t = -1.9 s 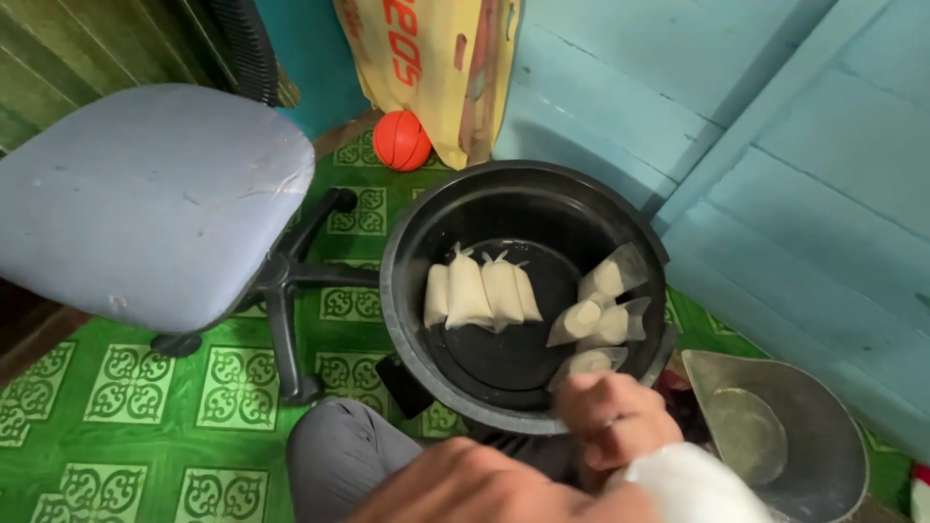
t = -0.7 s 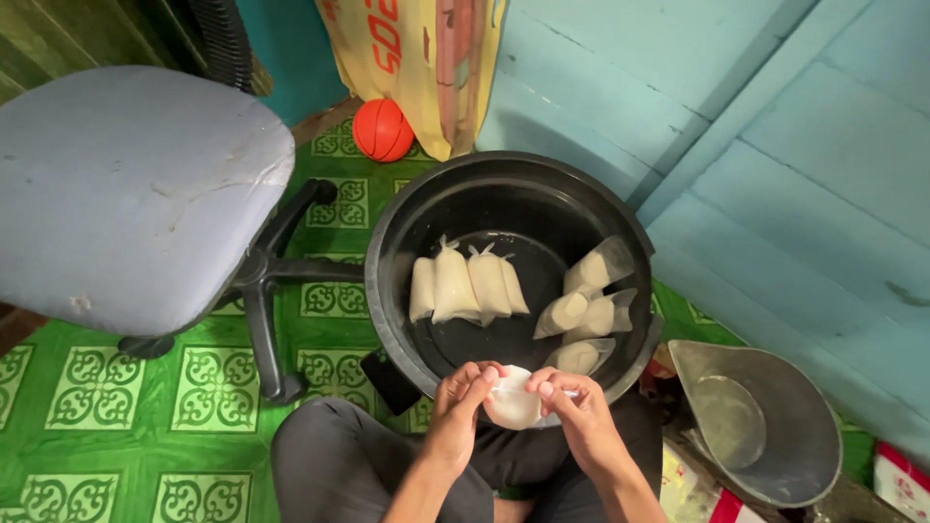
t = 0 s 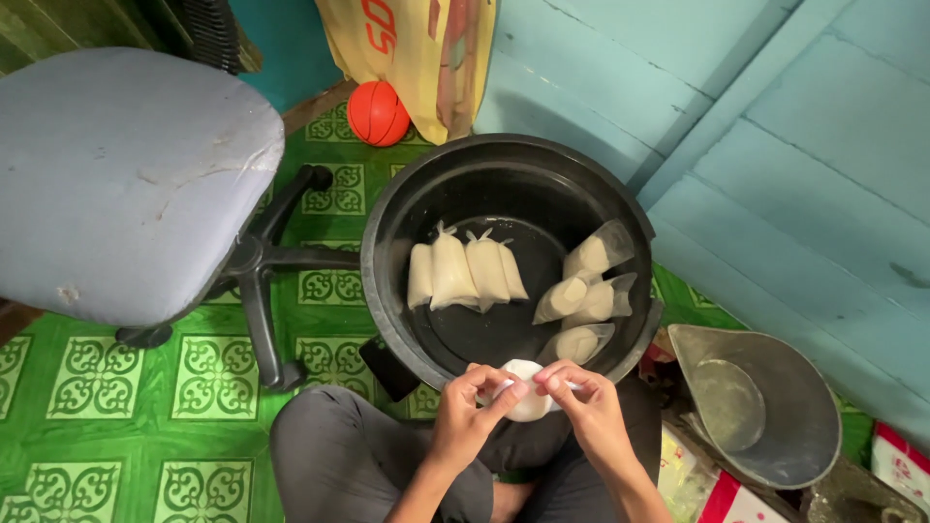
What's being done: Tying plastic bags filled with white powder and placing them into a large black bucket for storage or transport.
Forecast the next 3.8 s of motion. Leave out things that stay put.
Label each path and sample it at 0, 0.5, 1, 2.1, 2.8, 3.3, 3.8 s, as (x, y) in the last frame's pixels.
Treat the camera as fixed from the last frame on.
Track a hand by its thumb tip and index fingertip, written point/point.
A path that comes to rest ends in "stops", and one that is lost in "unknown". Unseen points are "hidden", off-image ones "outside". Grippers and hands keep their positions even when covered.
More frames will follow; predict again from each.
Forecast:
plastic bag of white powder: (525, 392) (517, 403) (514, 413) (527, 399) stops
left hand: (521, 394)/(517, 395) (506, 400)/(508, 380) (511, 401)/(496, 395) (528, 398)/(522, 396) (529, 392)/(529, 361) (517, 393)/(508, 351) (518, 396)/(503, 353)
right hand: (546, 380)/(535, 389) (541, 394)/(530, 404) (543, 395)/(526, 401) (539, 397)/(540, 385) (532, 405)/(529, 386) (534, 395)/(530, 399) (554, 409)/(535, 395)

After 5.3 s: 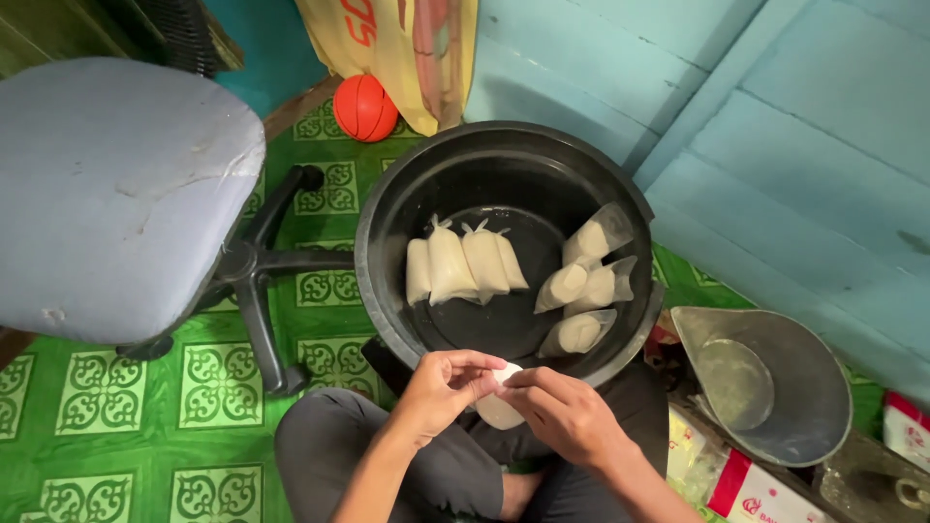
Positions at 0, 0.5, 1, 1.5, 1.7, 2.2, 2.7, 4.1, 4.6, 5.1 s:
plastic bag of white powder: (500, 400) (507, 384) (519, 389) (519, 397) (521, 391) (512, 418) (517, 422) (511, 395) (508, 387) (505, 400)
left hand: (496, 385)/(503, 370) (486, 370)/(487, 351) (513, 387)/(518, 386) (519, 375)/(528, 367) (508, 373)/(516, 370) (506, 393)/(515, 384) (507, 397)/(510, 395) (498, 388)/(502, 389) (497, 371)/(493, 374) (483, 380)/(485, 366)
right hand: (514, 398)/(510, 393) (511, 410)/(519, 413) (527, 411)/(532, 407) (517, 406)/(523, 402) (530, 406)/(533, 403) (530, 406)/(527, 402) (530, 416)/(524, 395) (535, 405)/(528, 401) (512, 409)/(520, 415) (520, 436)/(523, 436)

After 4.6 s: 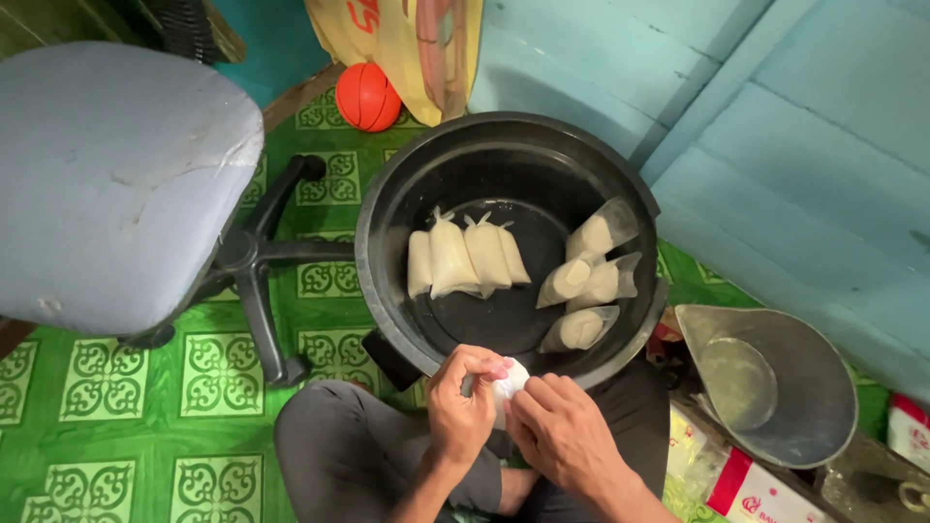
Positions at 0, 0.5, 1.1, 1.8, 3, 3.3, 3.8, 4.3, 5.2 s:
plastic bag of white powder: (507, 386) (504, 400) (519, 381) (524, 386) (521, 393) (516, 394) (521, 403) (514, 395) (513, 397)
left hand: (496, 370)/(491, 374) (482, 378)/(484, 365) (512, 373)/(510, 377) (522, 398)/(519, 364) (512, 392)/(510, 397) (515, 382)/(515, 382) (526, 395)/(520, 389) (516, 384)/(505, 383) (512, 385)/(501, 380)
right hand: (511, 409)/(519, 415) (519, 437)/(522, 436) (543, 374)/(541, 398) (542, 367)/(528, 388) (543, 377)/(548, 347) (528, 380)/(529, 370) (526, 380)/(518, 380) (526, 402)/(515, 377) (524, 400)/(514, 378)

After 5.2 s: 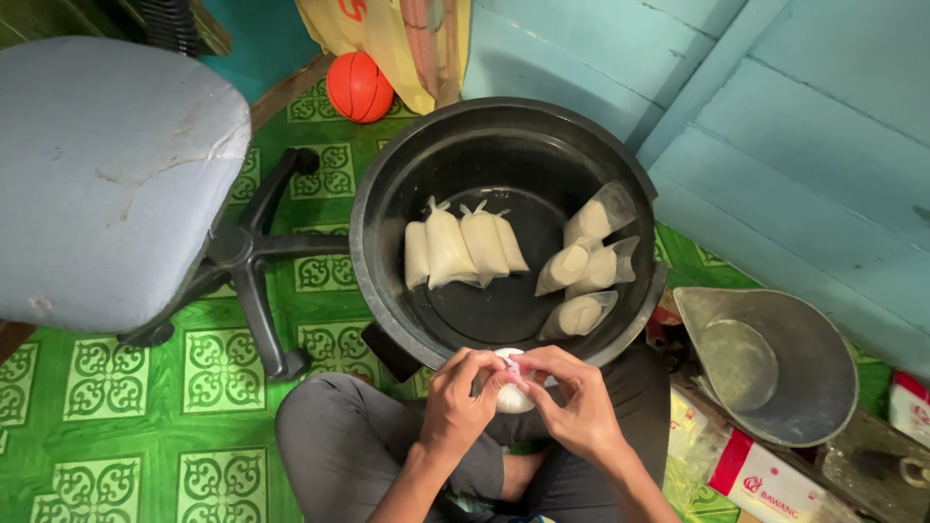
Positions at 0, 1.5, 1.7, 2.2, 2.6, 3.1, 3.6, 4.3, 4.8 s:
left hand: (511, 373)/(499, 368) (480, 372)/(481, 371) (477, 373)/(478, 373) (479, 369)/(479, 375) (480, 369)/(482, 372) (502, 374)/(498, 378) (511, 379)/(500, 371) (507, 375)/(470, 323) (500, 384)/(477, 327)
right hand: (523, 388)/(513, 366) (532, 393)/(527, 393) (531, 392)/(527, 395) (526, 388)/(527, 399) (529, 389)/(526, 397) (523, 374)/(521, 376) (512, 364)/(507, 362) (514, 370)/(507, 371) (531, 380)/(510, 373)

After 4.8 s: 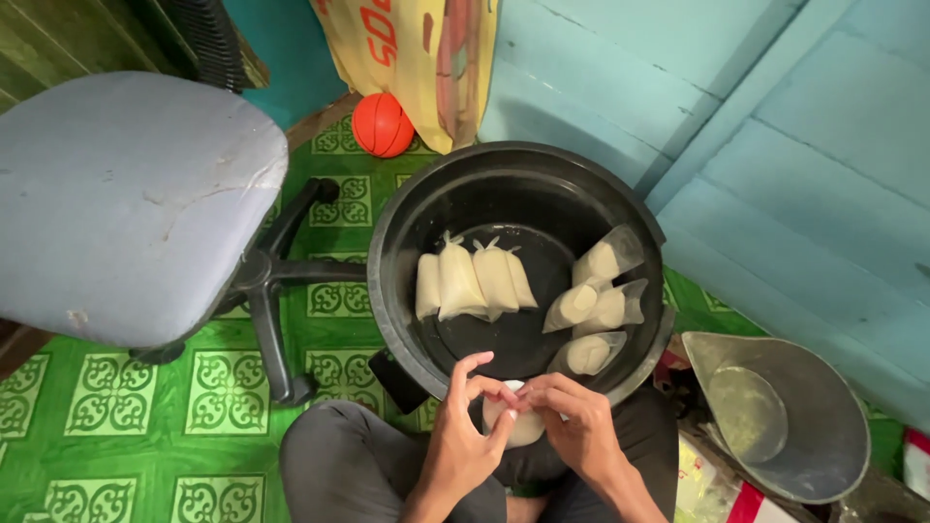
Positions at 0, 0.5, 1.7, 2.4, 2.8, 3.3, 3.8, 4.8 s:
left hand: (512, 415)/(492, 357) (508, 414)/(517, 386) (505, 392)/(505, 382) (519, 395)/(509, 393) (508, 387)/(499, 386) (513, 397)/(500, 394) (505, 386)/(499, 390) (550, 438)/(507, 372)
right hand: (541, 413)/(521, 405) (532, 427)/(525, 413) (537, 426)/(530, 417) (515, 429)/(534, 418) (524, 422)/(538, 437) (524, 420)/(539, 416) (525, 437)/(531, 433) (568, 459)/(489, 450)

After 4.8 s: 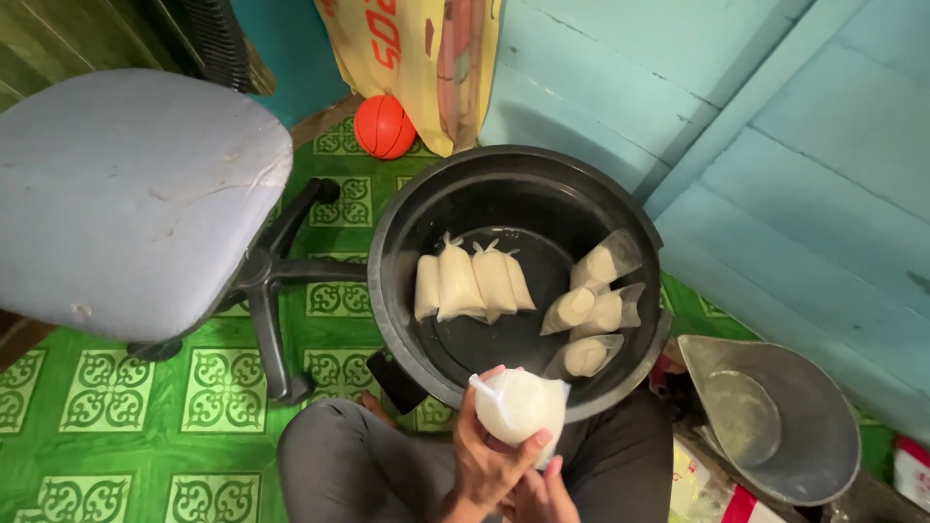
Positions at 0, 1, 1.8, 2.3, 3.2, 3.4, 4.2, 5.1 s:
plastic bag of white powder: (519, 411) (564, 343) (555, 379) (518, 374) (523, 398) (520, 398) (508, 427) (477, 265)
left hand: (545, 438)/(502, 373) (551, 483)/(488, 341) (507, 462)/(513, 291) (538, 383)/(512, 333) (513, 487)/(498, 364) (518, 462)/(510, 375) (474, 464)/(475, 441) (366, 443)/(350, 428)
right hand: (562, 459)/(484, 451) (592, 342)/(583, 268) (699, 388)/(633, 240) (589, 401)/(580, 266) (570, 450)/(538, 310) (548, 459)/(521, 291) (530, 440)/(498, 424) (469, 270)/(497, 273)

